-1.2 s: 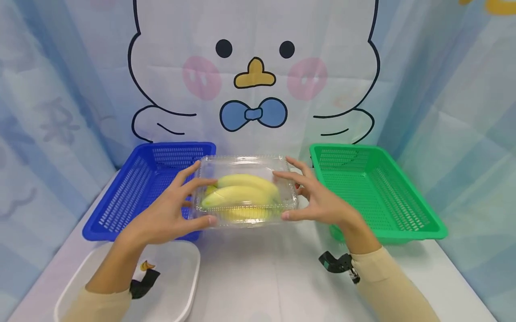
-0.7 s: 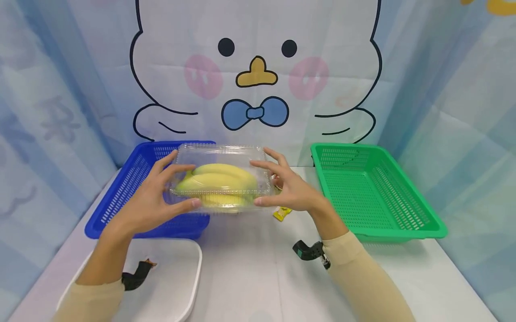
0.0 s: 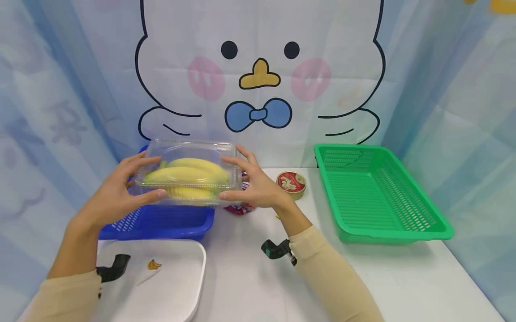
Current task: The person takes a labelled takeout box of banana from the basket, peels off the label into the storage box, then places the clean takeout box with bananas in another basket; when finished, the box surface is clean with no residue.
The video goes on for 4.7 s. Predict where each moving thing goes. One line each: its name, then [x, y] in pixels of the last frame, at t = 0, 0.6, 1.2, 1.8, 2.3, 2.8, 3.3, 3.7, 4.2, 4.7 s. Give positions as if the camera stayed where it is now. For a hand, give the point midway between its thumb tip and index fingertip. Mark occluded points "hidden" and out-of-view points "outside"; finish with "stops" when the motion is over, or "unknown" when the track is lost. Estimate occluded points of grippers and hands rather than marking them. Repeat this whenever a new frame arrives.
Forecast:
clear plastic takeout box of bananas: [189, 174] [164, 170] [167, 180] [166, 187] stops
left hand: [164, 176] [140, 174] [143, 182] [143, 187] [143, 187] [146, 189] [150, 194] [149, 194] [149, 192] [147, 187]
right hand: [223, 176] [200, 173] [195, 180] [192, 186] [194, 184] [194, 192] [194, 192] [194, 192] [194, 192] [198, 190]

